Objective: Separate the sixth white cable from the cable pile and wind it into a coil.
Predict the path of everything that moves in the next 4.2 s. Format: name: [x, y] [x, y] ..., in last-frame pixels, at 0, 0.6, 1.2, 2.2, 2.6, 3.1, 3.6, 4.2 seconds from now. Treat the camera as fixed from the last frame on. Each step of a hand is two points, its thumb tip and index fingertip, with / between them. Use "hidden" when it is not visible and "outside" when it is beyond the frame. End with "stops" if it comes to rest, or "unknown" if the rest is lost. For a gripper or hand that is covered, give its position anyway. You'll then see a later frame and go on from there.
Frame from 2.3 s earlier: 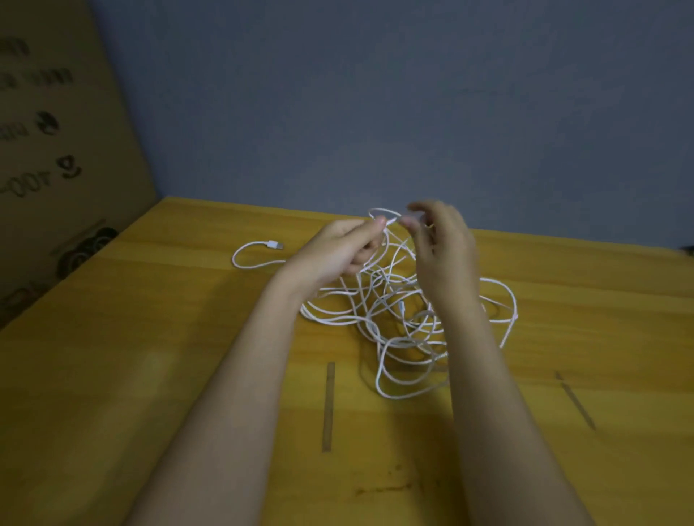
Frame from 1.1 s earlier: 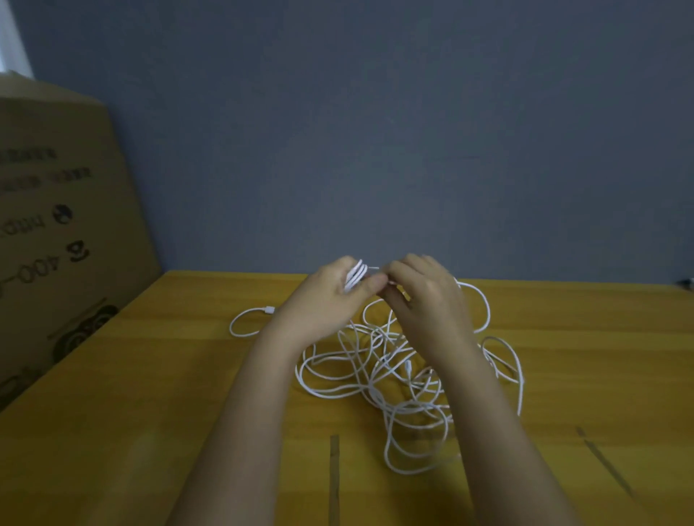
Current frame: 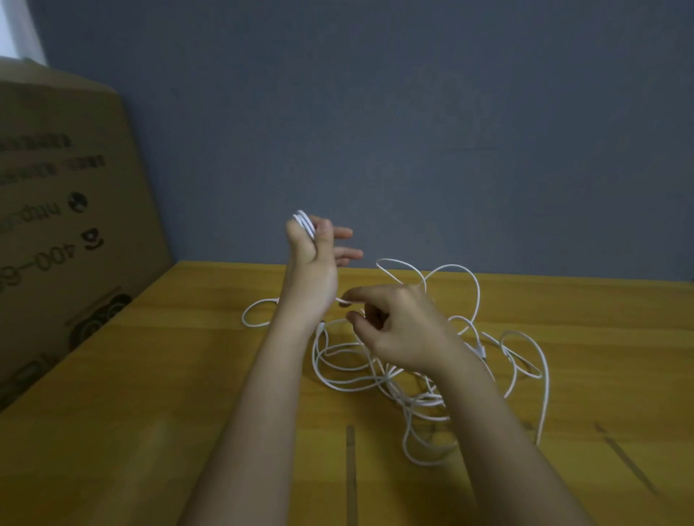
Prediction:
white cable: [307, 227] [396, 267] [332, 229] [401, 278] [337, 233] [327, 235] [368, 284] [345, 254]
left hand: [321, 219]/[327, 229] [398, 245]/[380, 283] [348, 228]/[354, 232] [403, 238]/[377, 275] [339, 207]/[346, 223] [356, 240]/[343, 241] [394, 282]/[383, 300] [357, 240]/[364, 258]
right hand: [347, 311]/[337, 300] [403, 252]/[411, 263] [346, 319]/[335, 304] [416, 253]/[414, 255] [349, 303]/[344, 284] [370, 299]/[361, 309] [386, 297]/[385, 300] [403, 284]/[406, 290]

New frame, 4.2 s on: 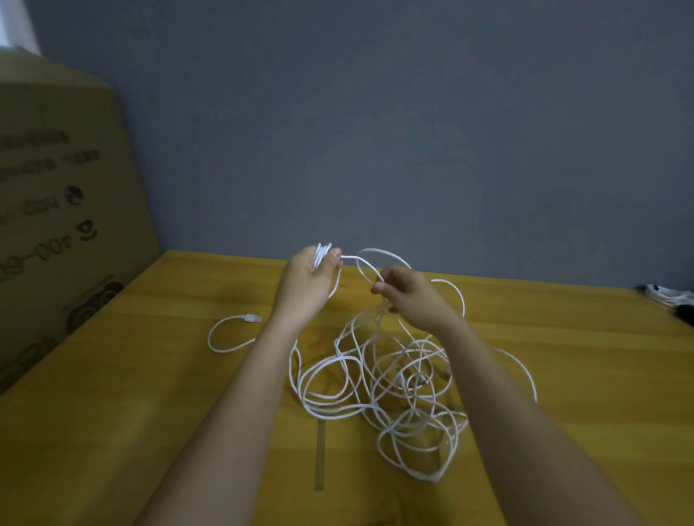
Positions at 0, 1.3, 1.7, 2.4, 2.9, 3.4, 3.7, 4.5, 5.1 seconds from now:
white cable: [324, 258] [411, 118] [477, 190] [387, 342] [410, 403] [337, 308] [325, 278] [354, 277] [370, 258]
left hand: [335, 247]/[340, 264] [431, 87]/[426, 133] [511, 95]/[497, 150] [419, 347]/[397, 350] [429, 369]/[404, 424] [350, 291]/[360, 311] [353, 282]/[341, 278] [363, 265]/[358, 290] [374, 250]/[373, 276]
right hand: [374, 287]/[376, 291] [550, 188]/[525, 203] [489, 201]/[487, 224] [441, 464]/[426, 456] [461, 340]/[441, 376] [375, 414]/[360, 371] [380, 395]/[376, 390] [395, 284]/[397, 286] [430, 215]/[431, 202]

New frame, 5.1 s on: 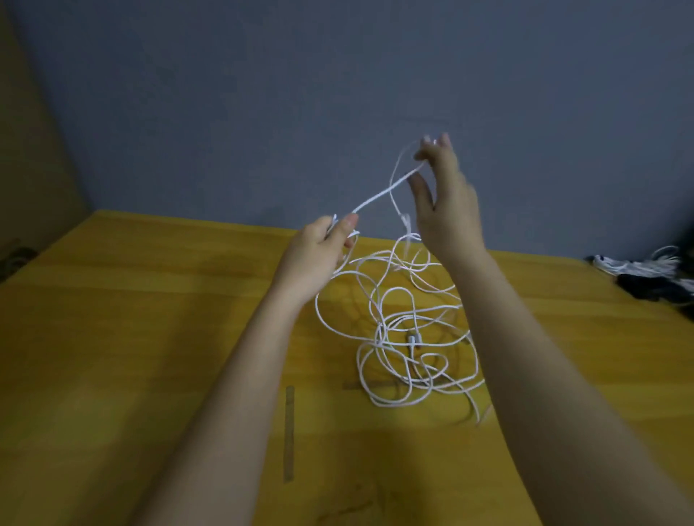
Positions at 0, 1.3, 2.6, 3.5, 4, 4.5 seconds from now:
white cable: [345, 223] [267, 195] [335, 240] [354, 252] [344, 246] [339, 226]
left hand: [350, 215]/[347, 245] [286, 197]/[289, 197] [333, 198]/[323, 227] [354, 214]/[362, 240] [346, 202]/[338, 235] [308, 183]/[323, 215]
right hand: [413, 176]/[414, 162] [317, 288]/[315, 295] [365, 247]/[345, 242] [369, 225]/[363, 248] [368, 219]/[352, 219] [358, 211]/[337, 210]

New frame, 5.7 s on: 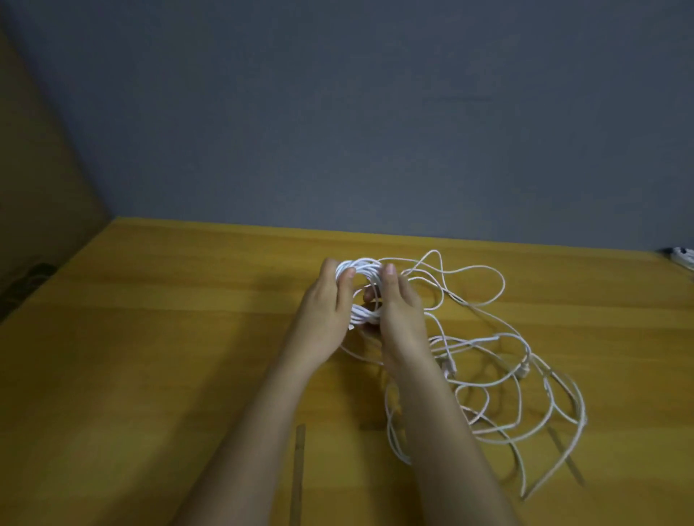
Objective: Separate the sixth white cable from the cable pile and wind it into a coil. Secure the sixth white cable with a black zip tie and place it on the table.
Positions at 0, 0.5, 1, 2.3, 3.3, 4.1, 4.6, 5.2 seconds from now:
white cable: [360, 291] [497, 177] outside outside outside outside outside outside
left hand: [350, 266]/[350, 277] [492, 122]/[474, 149] outside outside outside outside outside outside
right hand: [388, 263]/[367, 276] [535, 159]/[485, 173] outside outside outside outside outside outside

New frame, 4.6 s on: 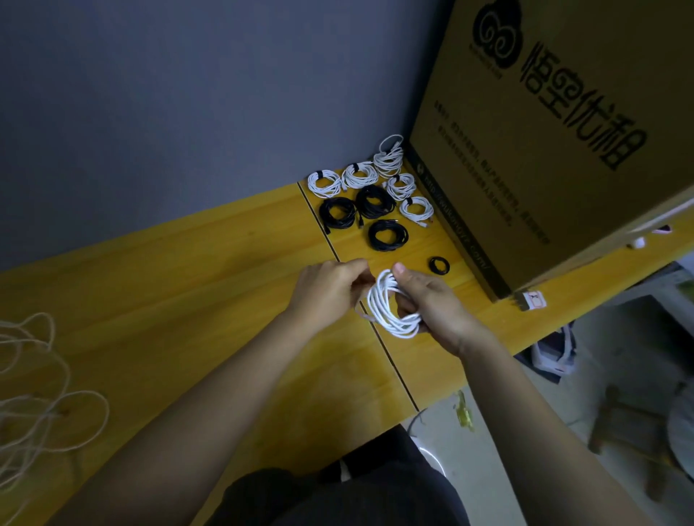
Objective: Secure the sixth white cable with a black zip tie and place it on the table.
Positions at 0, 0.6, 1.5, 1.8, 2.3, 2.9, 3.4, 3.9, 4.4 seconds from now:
white cable: [394, 304] [378, 337] [383, 339] [377, 334] [366, 339] [342, 365] [328, 386] [305, 378] [287, 363]
black cable tie: [365, 285] [373, 298] [384, 307] [383, 307] [375, 309] [360, 315] [341, 326] [319, 319] [305, 310]
left hand: [372, 280]/[364, 275] [380, 292]/[378, 295] [376, 309]/[386, 296] [375, 306]/[382, 293] [370, 305]/[383, 295] [363, 308]/[371, 295] [340, 306]/[356, 304] [327, 302]/[336, 301] [304, 299]/[308, 290]
right hand: [394, 264]/[400, 302] [391, 293]/[379, 311] [385, 325]/[385, 308] [383, 324]/[382, 316] [375, 325]/[372, 323] [374, 321]/[368, 316] [359, 323]/[352, 318] [325, 280]/[327, 287] [315, 268]/[315, 284]

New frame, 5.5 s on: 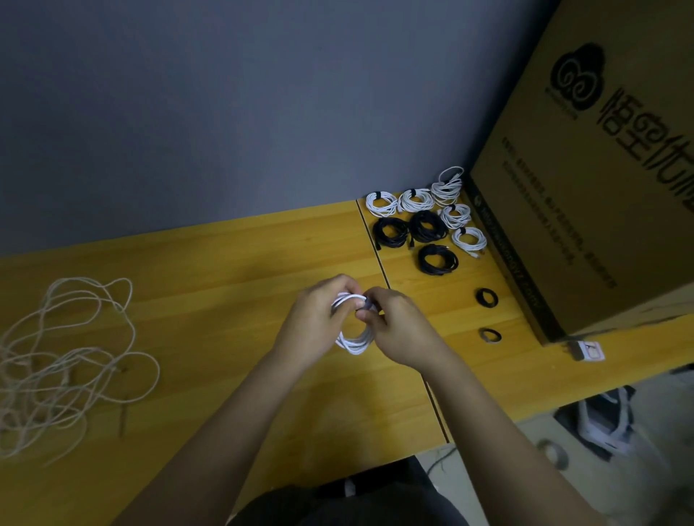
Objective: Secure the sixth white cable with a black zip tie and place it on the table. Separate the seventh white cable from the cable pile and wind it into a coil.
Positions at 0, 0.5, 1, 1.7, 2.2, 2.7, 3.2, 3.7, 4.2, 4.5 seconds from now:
white cable: [354, 324] [457, 284] [483, 258] [491, 250] [494, 244] [476, 261] hidden hidden hidden hidden
black cable tie: [369, 304] [461, 265] [482, 244] [496, 239] [499, 234] [474, 250] hidden hidden hidden hidden
tangled white cables: [65, 369] [65, 369] [65, 369] [65, 369] [65, 369] [65, 369] [65, 369] [56, 365] outside [12, 342]
left hand: [360, 298]/[360, 299] [432, 283]/[434, 279] [450, 267]/[447, 262] [417, 267]/[420, 265] [405, 270]/[406, 269] [190, 345]/[179, 339] outside outside outside outside
right hand: [358, 309]/[359, 311] [443, 290]/[447, 279] [476, 276]/[470, 269] [484, 271]/[487, 268] [477, 272]/[475, 268] [295, 291]/[288, 287] [21, 336]/[25, 332] outside outside outside

